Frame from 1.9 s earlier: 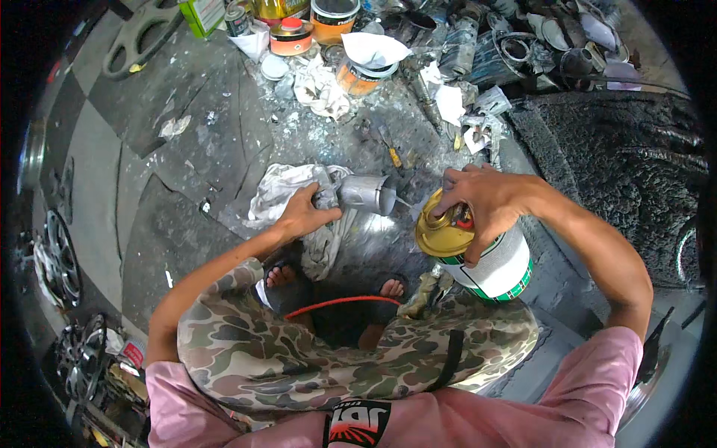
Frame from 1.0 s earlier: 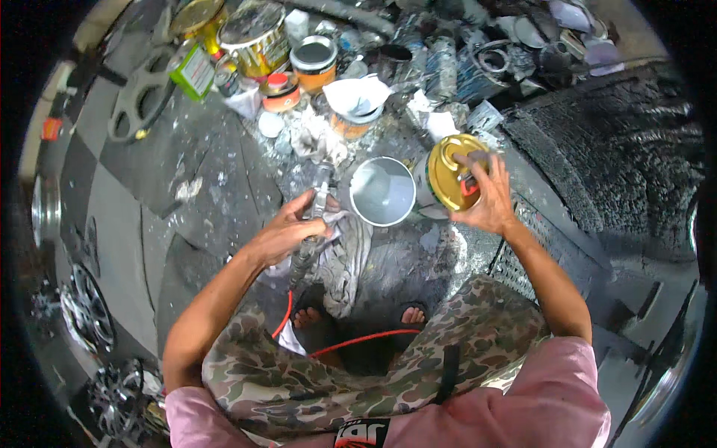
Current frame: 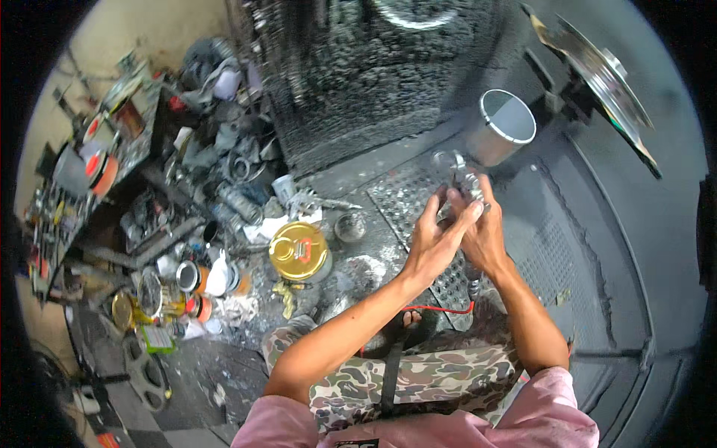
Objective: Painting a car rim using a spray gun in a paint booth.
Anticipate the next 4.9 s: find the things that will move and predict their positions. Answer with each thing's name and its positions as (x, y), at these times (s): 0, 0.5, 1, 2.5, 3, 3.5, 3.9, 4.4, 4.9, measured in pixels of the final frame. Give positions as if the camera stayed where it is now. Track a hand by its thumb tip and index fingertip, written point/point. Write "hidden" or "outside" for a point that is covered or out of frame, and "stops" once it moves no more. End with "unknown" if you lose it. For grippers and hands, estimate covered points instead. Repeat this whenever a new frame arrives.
silver spray gun with cup: (474, 170) (521, 180) (505, 192) (521, 178) (516, 183) (509, 192) (523, 195) (540, 193) (461, 206)
red air hose: (437, 308) (469, 337) (475, 341) (460, 338) (469, 328) (468, 325) (462, 334) (464, 331) (441, 351)
left hand: (470, 207)/(459, 192) (475, 222)/(461, 209) (486, 160)/(452, 177) (495, 198)/(477, 220) (488, 197)/(480, 203) (449, 173)/(454, 178) (482, 195)/(488, 192) (503, 197)/(509, 192) (439, 206)/(422, 210)
right hand: (450, 194)/(456, 178) (502, 194)/(491, 201) (494, 202)/(483, 200) (507, 178)/(505, 183) (493, 191)/(503, 183) (506, 202)/(495, 193) (549, 196)/(512, 200) (567, 201)/(530, 204) (460, 222)/(456, 214)

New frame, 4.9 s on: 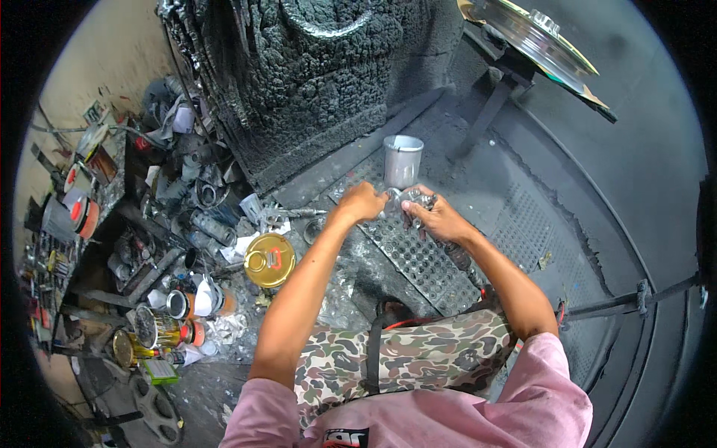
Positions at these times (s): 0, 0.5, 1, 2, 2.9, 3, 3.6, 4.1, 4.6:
silver spray gun with cup: (407, 190) (403, 197) (444, 163) (414, 170) (402, 198) (403, 195) (405, 184) (403, 187) (405, 193)
red air hose: (406, 323) (403, 324) (426, 309) (427, 299) (402, 297) (403, 297) (403, 306) (417, 304) (425, 311)
left hand: (388, 195)/(374, 202) (382, 201)/(370, 208) (453, 204)/(431, 194) (440, 204)/(417, 205) (422, 230)/(402, 206) (421, 230)/(401, 205) (381, 186)/(363, 175) (380, 209)/(372, 197) (377, 216)/(378, 212)
right hand: (405, 203)/(402, 198) (398, 204)/(399, 203) (427, 169)/(433, 163) (402, 200)/(413, 175) (396, 229)/(399, 196) (394, 229)/(399, 194) (399, 212)/(401, 194) (406, 201)/(405, 212) (405, 210)/(404, 217)

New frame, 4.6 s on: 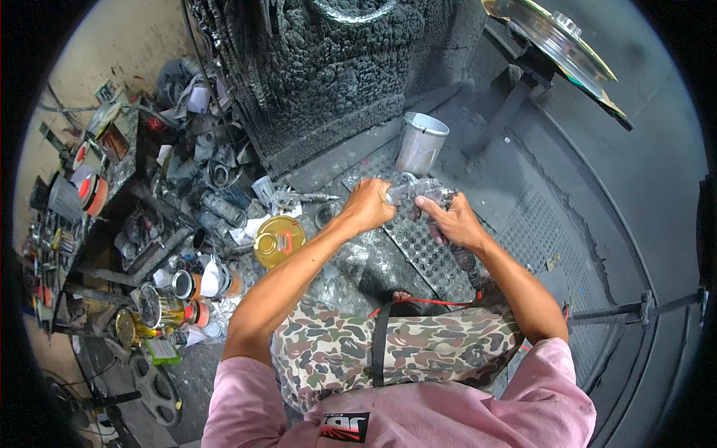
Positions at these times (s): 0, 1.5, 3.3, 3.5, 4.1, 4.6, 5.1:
silver spray gun with cup: (418, 183) (430, 167) (438, 160) (438, 165) (432, 166) (427, 175) (428, 172)
red air hose: (431, 301) hidden (411, 267) (405, 266) (411, 290) (398, 294) (399, 295)
left hand: (388, 204)/(389, 200) (405, 188)/(392, 182) (419, 172)/(422, 173) (403, 163)/(393, 157) (447, 185)/(407, 186) (444, 181)/(411, 180) (446, 179)/(412, 182)
right hand: (418, 199)/(416, 206) (431, 178)/(427, 197) (432, 180)/(441, 166) (429, 182)/(435, 165) (426, 194)/(428, 201) stops

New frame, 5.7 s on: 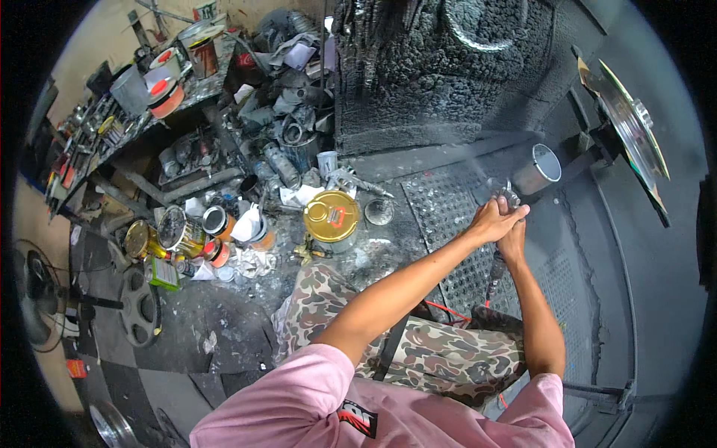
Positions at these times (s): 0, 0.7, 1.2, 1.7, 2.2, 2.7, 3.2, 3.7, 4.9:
silver spray gun with cup: (516, 192) (513, 191) (520, 193) (545, 211) (461, 179) (395, 151) (390, 163) (389, 171) (388, 180)
red air hose: (446, 309) (447, 307) (454, 308) (458, 306) (415, 304) (434, 303) (433, 306) (446, 310) (445, 310)
left hand: (528, 212)/(494, 209) (527, 221)/(498, 208) (530, 222)/(510, 216) (546, 233)/(537, 228) (455, 167)/(459, 184) (382, 128)/(395, 171) (373, 138)/(395, 182) (384, 142)/(425, 193) (395, 163)/(411, 204)
right hand: (501, 202)/(497, 205) (492, 213)/(501, 197) (499, 209)/(502, 202) (518, 219)/(530, 215) (483, 235)/(489, 222) (459, 255)/(462, 247) (456, 248)/(459, 240) (466, 225)/(462, 209) (470, 239)/(473, 232)

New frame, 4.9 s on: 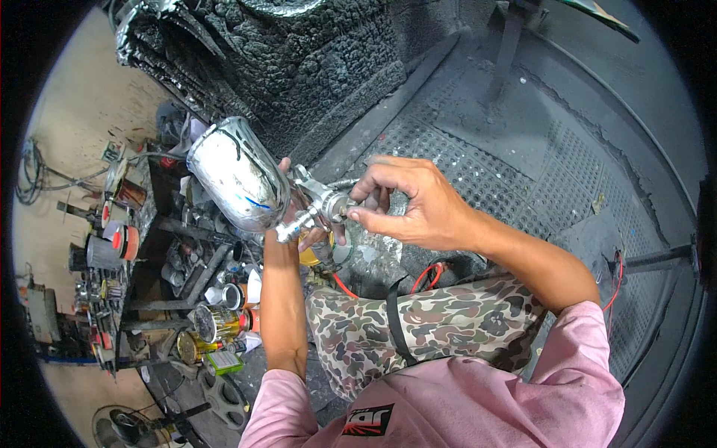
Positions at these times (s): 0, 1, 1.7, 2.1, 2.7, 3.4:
silver spray gun with cup: (289, 198) (332, 241) (240, 324) (242, 323) (237, 325) (235, 370)
red air hose: (423, 277) (320, 297) (348, 331) (356, 341) (358, 346) (342, 350)
left hand: (288, 177)/(322, 203) (321, 250)/(313, 234) (245, 334)/(245, 337) (259, 322)/(233, 336) (252, 322)/(233, 338) (219, 383)/(231, 370)
right hand: (360, 214)/(366, 202) (373, 179)/(380, 178) (325, 221)/(330, 217) (324, 231)/(329, 230) (307, 356)/(304, 346) (292, 349)/(293, 339)

